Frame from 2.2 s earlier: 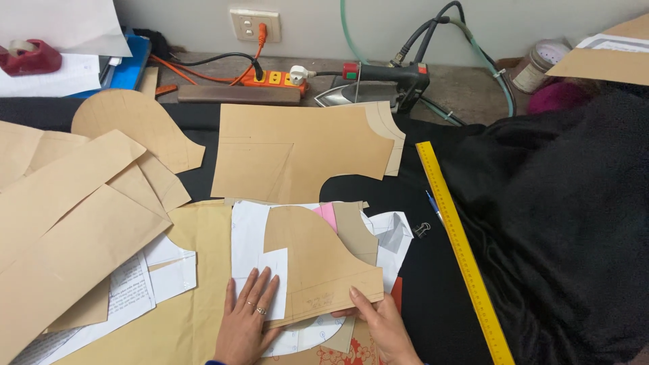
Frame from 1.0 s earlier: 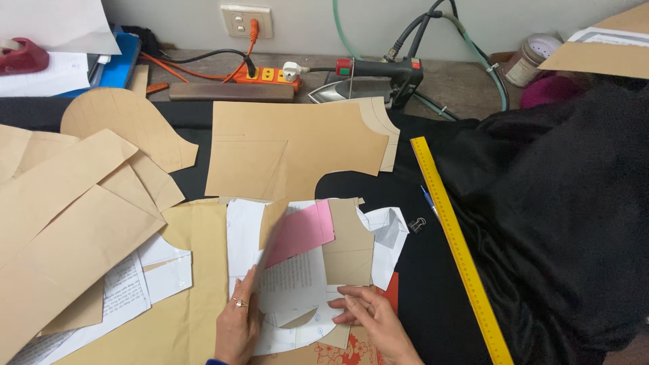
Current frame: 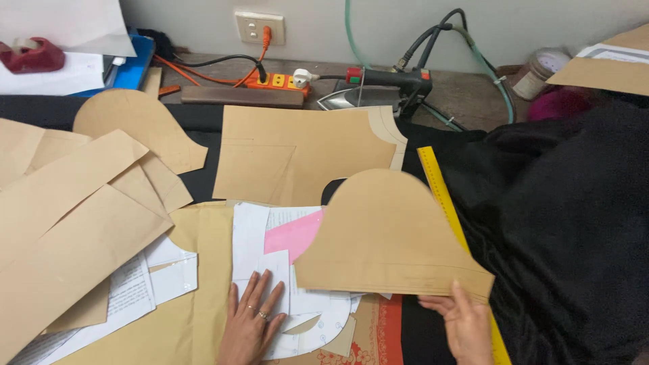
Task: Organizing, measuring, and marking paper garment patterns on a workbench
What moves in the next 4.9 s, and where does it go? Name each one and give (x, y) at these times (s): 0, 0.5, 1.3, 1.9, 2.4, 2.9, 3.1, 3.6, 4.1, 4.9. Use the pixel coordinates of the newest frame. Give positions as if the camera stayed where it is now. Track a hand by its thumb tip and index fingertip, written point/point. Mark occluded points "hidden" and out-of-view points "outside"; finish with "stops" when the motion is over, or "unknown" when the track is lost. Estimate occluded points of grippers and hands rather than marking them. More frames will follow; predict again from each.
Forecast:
plain brown paper sleeve pattern: (387, 241) (372, 239) (282, 180) (294, 137) (314, 181) (277, 304) (253, 300) (297, 262) (243, 242) (234, 253)
brown paper sleeve pattern with ruled lines: (140, 124) (140, 124) (140, 124) (134, 120) (219, 129) (298, 248) (295, 248) (298, 252) (296, 260) (292, 258)
left hand: (284, 314)/(281, 284) (300, 305)/(275, 265) (219, 225)/(213, 228) (218, 185)/(200, 170) (280, 214)/(281, 186) (300, 314)/(301, 289) (226, 268)/(208, 258) (213, 286)/(212, 293) (208, 295)/(207, 298) (214, 293)/(201, 301)
right hand: (452, 284)/(440, 279) (438, 282)/(424, 273) (344, 232)/(334, 232) (339, 180)/(337, 179) (323, 212)/(306, 220) (367, 297)/(385, 274) (376, 285)/(380, 274) (392, 270)/(366, 273) (373, 284)/(376, 296) (378, 288)/(378, 298)

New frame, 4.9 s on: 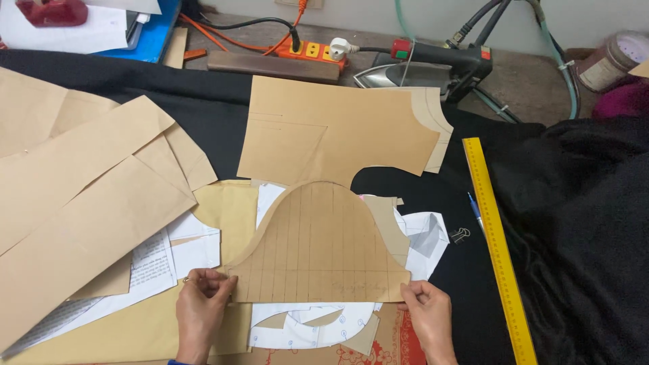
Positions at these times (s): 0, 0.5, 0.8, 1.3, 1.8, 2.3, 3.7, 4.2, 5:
plain brown paper sleeve pattern: (256, 236) (251, 247) (251, 248) (252, 247) (252, 246) (251, 246) (331, 268) (315, 245) (315, 245)
brown paper sleeve pattern with ruled lines: (318, 251) (317, 249) (317, 249) (316, 249) (317, 248) (317, 248) (298, 188) (309, 145) (309, 145)
long yellow ruler: (499, 253) (499, 253) (499, 253) (499, 253) (499, 253) (499, 253) (499, 253) (501, 261) (465, 272)
left hand: (234, 277)/(220, 283) (229, 275)/(217, 278) (229, 274)/(218, 279) (230, 273)/(219, 279) (230, 273)/(219, 279) (230, 273)/(218, 280) (218, 239)/(210, 233) (245, 189)/(224, 174) (202, 304)/(202, 288)
right hand: (404, 286)/(403, 297) (399, 287)/(403, 301) (398, 287)/(405, 304) (399, 287)/(404, 302) (399, 286)/(404, 300) (398, 286)/(404, 301) (406, 281)/(412, 285) (492, 296)/(513, 269) (471, 300)/(469, 255)

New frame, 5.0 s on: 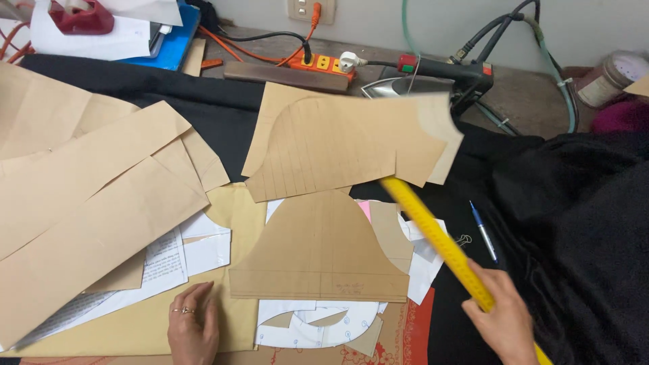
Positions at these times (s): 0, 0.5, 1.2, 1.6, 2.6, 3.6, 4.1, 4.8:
long yellow ruler: (467, 276) (552, 271) (389, 288) (374, 290) (357, 285) stops
left hand: (211, 299)/(212, 283) (218, 294)/(218, 278) (281, 315)/(272, 284) (259, 305)/(252, 279) stops
right hand: (472, 304)/(471, 259) (581, 358)/(588, 320) (366, 283)/(363, 281) (353, 287)/(351, 289) (426, 300)/(431, 279) stops

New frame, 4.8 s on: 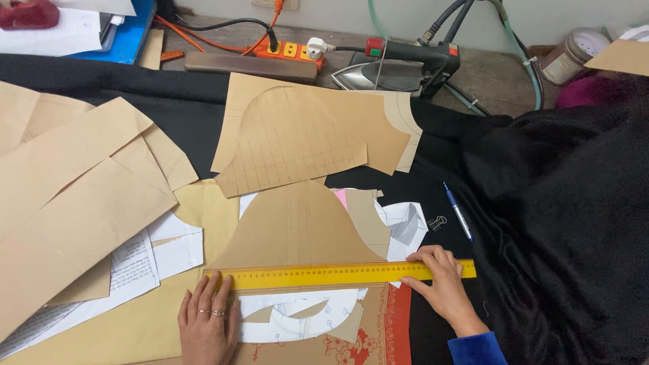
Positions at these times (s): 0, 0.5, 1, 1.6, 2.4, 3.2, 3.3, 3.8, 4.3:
brown paper sleeve pattern with ruled lines: (289, 143) (289, 143) (291, 142) (292, 144) (300, 183) (303, 257) stops
long yellow ruler: (340, 275) (340, 275) (339, 276) (338, 277) (343, 274) (358, 296) (358, 296) (356, 295) (351, 295)
left hand: (235, 300)/(228, 277) (231, 291)/(226, 271) (236, 182)/(209, 172) (235, 190)/(216, 180) (201, 227)/(194, 229) (212, 289)/(210, 288) stops
right hand: (404, 280)/(408, 262) (404, 279)/(408, 263) (404, 279)/(409, 262) (400, 279)/(409, 266) (454, 280)/(453, 277) (413, 293)/(415, 296) (412, 292)/(412, 295) (405, 290)/(410, 295) (404, 288)/(417, 295)

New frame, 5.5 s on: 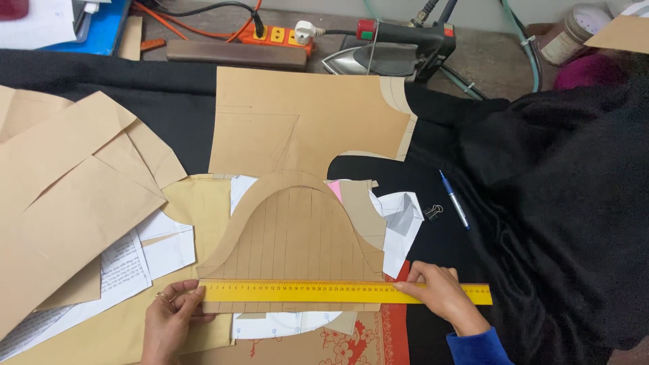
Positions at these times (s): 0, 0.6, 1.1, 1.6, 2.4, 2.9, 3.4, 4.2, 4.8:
brown paper sleeve pattern with ruled lines: (294, 253) (295, 257) (295, 258) (293, 257) (294, 259) (221, 194) (293, 247) (291, 241) (289, 241)
long yellow ruler: (345, 292) (348, 298) (350, 299) (348, 299) (472, 204) (469, 247) stops
left hand: (201, 289)/(201, 288) (200, 287)/(198, 287) (201, 289)/(200, 285) (200, 289)/(199, 284) (210, 292)/(204, 288) (127, 263)/(121, 263) (209, 283)/(206, 291) (208, 272)/(205, 286) (204, 275)/(201, 287)
right hand: (396, 284)/(413, 288) (394, 284)/(412, 289) (396, 284)/(413, 290) (396, 285)/(412, 289) (487, 288)/(498, 291) (476, 313)/(499, 317) (430, 296)/(434, 285) (376, 292)/(375, 275) (373, 290)/(370, 274)

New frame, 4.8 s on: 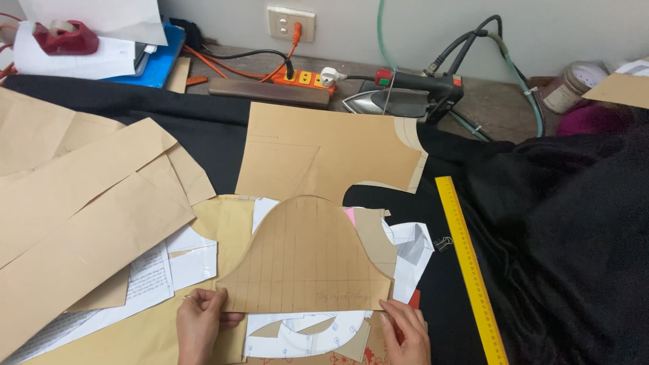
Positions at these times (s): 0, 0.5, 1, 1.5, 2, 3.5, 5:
plain brown paper sleeve pattern: (304, 205) (304, 205) (304, 205) (309, 259) (306, 265) (289, 290) (280, 320)
brown paper sleeve pattern with ruled lines: (306, 262) (306, 261) (126, 152) (92, 167) stops
left hand: (224, 290)/(219, 301) (229, 290)/(225, 295) (89, 235)/(75, 244) (170, 271)/(147, 252) (277, 309)/(264, 272) (219, 306)/(228, 267) (304, 244)/(299, 217)
right hand: (383, 317)/(380, 301) (383, 317)/(381, 300) (395, 296)/(397, 279) (381, 298)/(385, 277) (377, 300)/(386, 291) (354, 298)/(346, 287) (351, 278)/(340, 272)

